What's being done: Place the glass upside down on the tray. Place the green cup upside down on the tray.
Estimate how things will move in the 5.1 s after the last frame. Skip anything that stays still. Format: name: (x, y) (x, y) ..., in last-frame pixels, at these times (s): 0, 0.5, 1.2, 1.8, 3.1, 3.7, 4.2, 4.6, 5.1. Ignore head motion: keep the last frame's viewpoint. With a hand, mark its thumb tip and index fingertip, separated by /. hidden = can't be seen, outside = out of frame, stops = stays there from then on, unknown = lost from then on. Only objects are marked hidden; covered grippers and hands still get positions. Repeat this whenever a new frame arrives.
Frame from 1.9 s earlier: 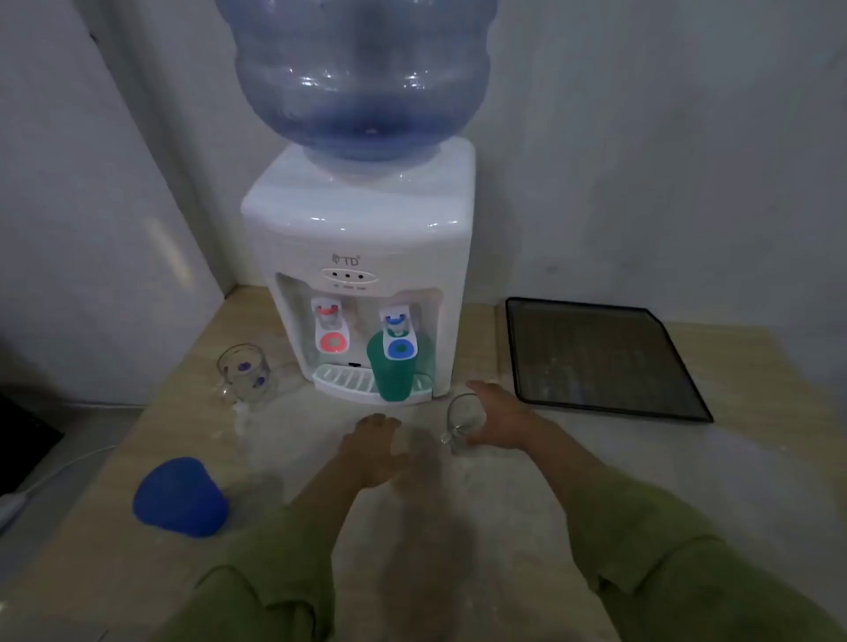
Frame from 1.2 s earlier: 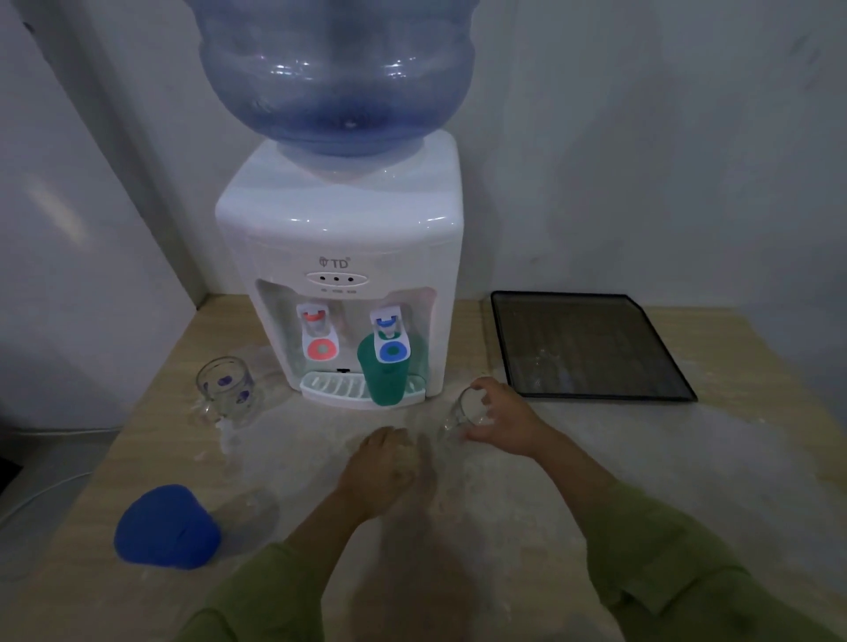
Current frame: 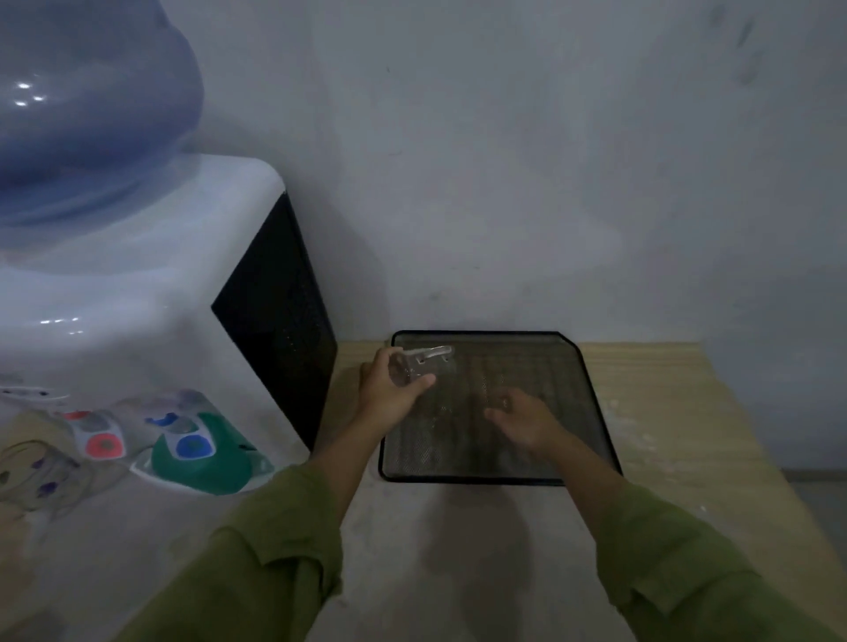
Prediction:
clear glass mug: (421, 367) (432, 350) stops
green plastic cup: (205, 459) (205, 459) (205, 459) (205, 459) (231, 504) (436, 443) (449, 419) (433, 424) (433, 425)
left hand: (435, 377)/(408, 353) (444, 362)/(426, 324) (444, 368)/(417, 329) (235, 557)/(244, 535) (177, 566)/(160, 522) (348, 518)/(344, 479) (403, 477)/(390, 446) stops
right hand: (484, 408)/(496, 393) (492, 428)/(508, 383) (490, 428)/(507, 387) (330, 488)/(339, 458) (196, 556)/(244, 489) (411, 473)/(447, 444) (448, 447)/(471, 401) (428, 433)/(436, 385) (423, 435)/(430, 370)

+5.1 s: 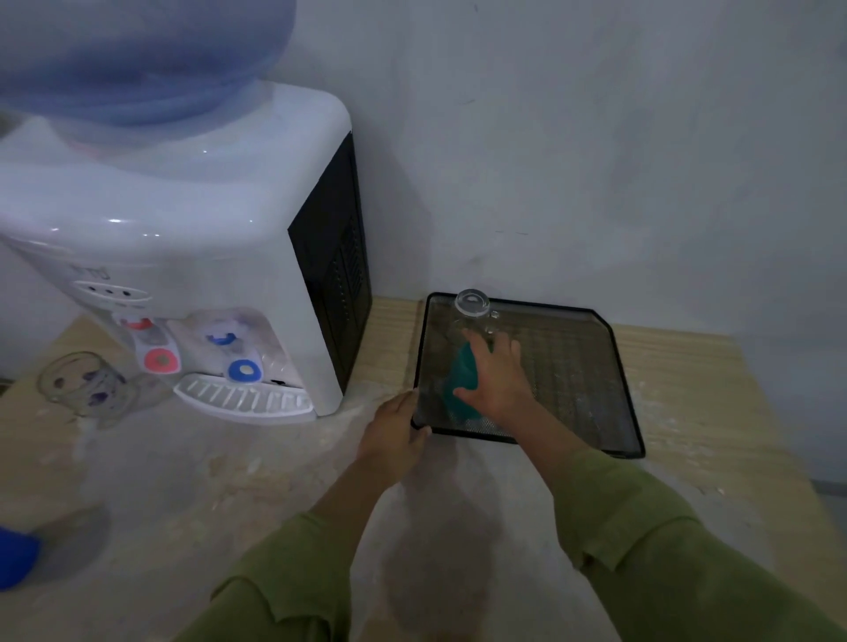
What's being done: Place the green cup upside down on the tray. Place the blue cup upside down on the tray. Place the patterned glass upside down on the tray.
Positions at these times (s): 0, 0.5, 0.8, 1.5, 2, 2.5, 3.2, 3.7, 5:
blue plastic cup: (13, 557) (13, 557) (13, 557) (29, 512) (198, 446) (320, 424) (532, 398) (548, 384) (549, 397)
left hand: (426, 426)/(418, 393) (323, 497)/(330, 464) (176, 554)/(191, 520) outside (130, 472)/(104, 429) (293, 476)/(280, 415) (569, 416)/(533, 384) (575, 410)/(538, 366) (269, 487)/(263, 455)
right hand: (456, 390)/(468, 329) (375, 425)/(390, 392) (266, 512)/(283, 463) (226, 549)/(246, 487) (214, 450)/(219, 461) (295, 403)/(325, 388) (581, 370)/(567, 381) (585, 439)/(592, 420) (372, 486)/(377, 457)

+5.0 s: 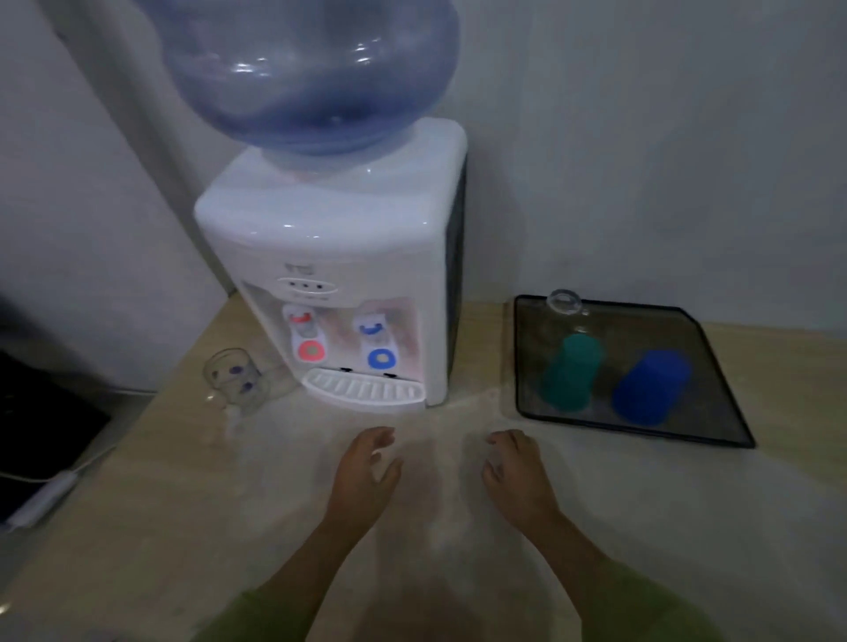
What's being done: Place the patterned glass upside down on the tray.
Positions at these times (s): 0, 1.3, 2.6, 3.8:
glass mug with blue pattern: (236, 379) (273, 402) (624, 305) (635, 325)
left hand: (400, 462)/(393, 434) (275, 421)/(260, 424) (540, 396)/(517, 362) (525, 382)/(520, 356)
right hand: (488, 465)/(488, 440) (389, 448)/(404, 424) (628, 298)/(650, 280) (625, 332)/(634, 299)

